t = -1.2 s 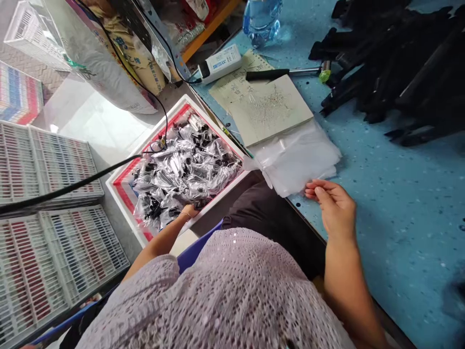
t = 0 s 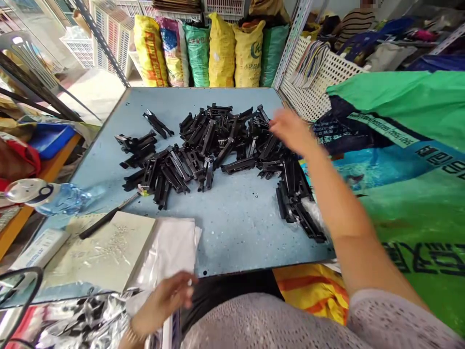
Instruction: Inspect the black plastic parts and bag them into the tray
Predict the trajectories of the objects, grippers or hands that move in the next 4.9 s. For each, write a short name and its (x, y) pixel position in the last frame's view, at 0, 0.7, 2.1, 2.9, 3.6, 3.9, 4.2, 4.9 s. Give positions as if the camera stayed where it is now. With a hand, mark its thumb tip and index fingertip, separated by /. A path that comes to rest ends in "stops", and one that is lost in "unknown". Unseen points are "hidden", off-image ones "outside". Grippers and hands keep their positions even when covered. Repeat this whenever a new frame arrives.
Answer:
black plastic part: hidden (223, 211) (244, 242) stops
black plastic part: hidden hidden (223, 205) (205, 206) (220, 218) (237, 232) stops
black plastic part: (207, 174) (207, 174) (207, 174) (207, 174) (207, 174) (207, 179) (205, 206) (212, 213)
left hand: (189, 287)/(193, 282) (211, 206)/(211, 200) (225, 206)/(221, 205) (204, 215)/(204, 206) (221, 230)/(207, 212) (207, 220)/(201, 209) (199, 201)/(203, 198) (203, 211)/(205, 217)
right hand: (244, 146)/(244, 138) (221, 202)/(226, 207) (225, 200)/(227, 202) (213, 231)/(221, 242) (206, 190)/(213, 196) (198, 181)/(207, 187) (210, 203)/(216, 211) (204, 241)/(216, 240)

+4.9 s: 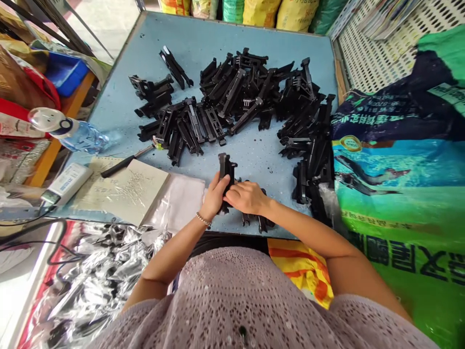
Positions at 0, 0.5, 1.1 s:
black plastic part: (226, 179) (239, 203) (239, 204)
black plastic part: (215, 123) (216, 122) (222, 185)
left hand: (217, 176)/(218, 182) (230, 196)/(222, 189) (216, 175)/(219, 183)
right hand: (214, 204)/(224, 205) (209, 134)/(212, 134) (215, 161)/(221, 164)

